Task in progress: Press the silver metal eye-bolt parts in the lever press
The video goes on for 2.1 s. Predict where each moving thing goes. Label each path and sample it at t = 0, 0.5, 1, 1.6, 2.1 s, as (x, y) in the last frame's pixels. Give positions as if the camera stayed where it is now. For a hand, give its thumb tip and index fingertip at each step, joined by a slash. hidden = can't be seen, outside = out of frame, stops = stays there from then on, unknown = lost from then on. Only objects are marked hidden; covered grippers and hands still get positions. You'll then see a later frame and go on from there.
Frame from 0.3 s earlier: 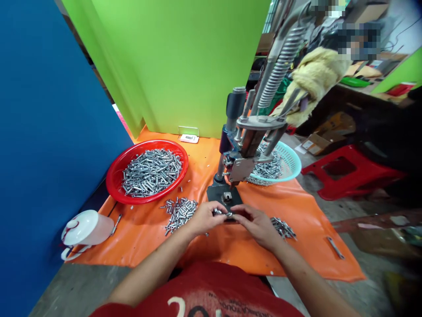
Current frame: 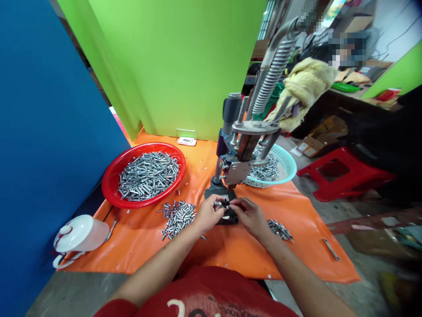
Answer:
thin metal pin: hidden hidden hidden (264, 224) (235, 204)
left hand: (225, 209)/(225, 202) (223, 203)/(222, 196) (223, 202)/(223, 196) (238, 222)/(241, 216) (231, 210)/(230, 208)
right hand: (231, 206)/(230, 205) (226, 200)/(224, 199) (273, 222)/(271, 220) (263, 220)/(262, 222) (235, 205)/(234, 203)

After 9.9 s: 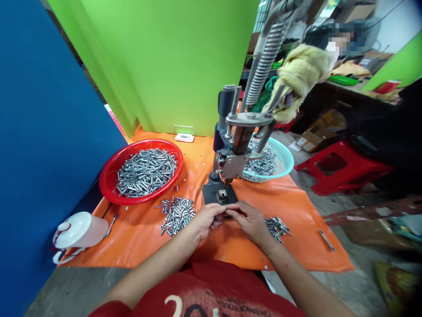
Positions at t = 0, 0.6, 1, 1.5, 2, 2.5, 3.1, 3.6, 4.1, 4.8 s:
silver eye-bolt part: (220, 214) (219, 199) (220, 195) (220, 195) (220, 196) (227, 212) (218, 194) stops
thin metal pin: hidden hidden hidden hidden hidden (236, 207) (226, 190) stops
left hand: (227, 207)/(222, 212) (220, 202)/(219, 190) (220, 199)/(220, 189) (221, 197)/(220, 190) (221, 198)/(219, 188) (234, 213)/(234, 215) (225, 193)/(223, 193) stops
right hand: (230, 210)/(227, 208) (226, 199)/(226, 199) (224, 198)/(226, 198) (238, 198)/(240, 195) (282, 222)/(282, 222) (235, 211)/(235, 207) (227, 190)/(229, 189) (226, 190)/(229, 189) stops

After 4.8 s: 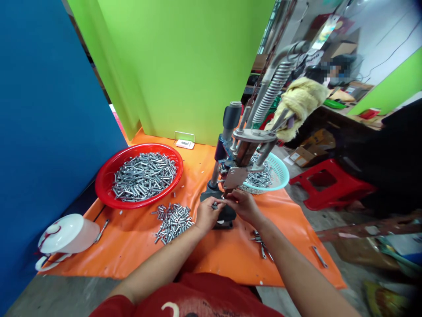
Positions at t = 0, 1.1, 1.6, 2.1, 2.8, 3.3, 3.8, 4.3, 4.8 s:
press lever with yellow cloth-wrapped handle: (298, 107) hidden hidden (300, 209) (251, 203) (257, 210) (321, 136) (298, 104) (298, 104)
silver eye-bolt part: (216, 205) (219, 204) (220, 204) (221, 204) (220, 206) (216, 204) (207, 215) hidden hidden
left hand: (222, 204)/(223, 203) (223, 203)/(224, 204) (225, 206)/(223, 200) (224, 207)/(220, 201) (223, 207)/(220, 202) (224, 204)/(222, 202) (213, 204)/(214, 209) (191, 225)/(192, 225) (196, 223)/(197, 223)

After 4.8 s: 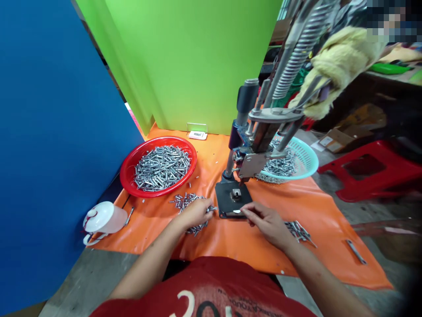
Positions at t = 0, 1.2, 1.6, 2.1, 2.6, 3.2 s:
silver eye-bolt part: (212, 209) (231, 195) stops
left hand: (212, 212)/(213, 212) (233, 197)/(234, 189) (235, 196)/(234, 188) (240, 194)/(237, 190) (240, 196)/(236, 188) (240, 194)/(239, 192)
right hand: (243, 211)/(242, 214) (241, 197)/(235, 192) (275, 205)/(271, 203) (307, 234)/(305, 236) (311, 241)/(308, 237) (252, 193)/(253, 191)

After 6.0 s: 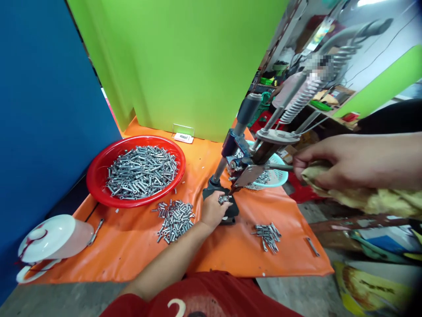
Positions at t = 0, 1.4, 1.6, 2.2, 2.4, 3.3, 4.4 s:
press lever with yellow cloth-wrapped handle: hidden (307, 234) (312, 198) (325, 100) stops
silver eye-bolt part: (224, 199) (223, 203) (219, 215) hidden hidden hidden hidden
silver eye-bolt part: hidden hidden hidden hidden (208, 204) (221, 201) (221, 203)
left hand: (229, 201)/(227, 195) (233, 201)/(230, 205) (227, 204)/(224, 207) (196, 217)/(197, 217) (215, 209)/(213, 207) (223, 206)/(222, 194) (224, 205)/(223, 194)

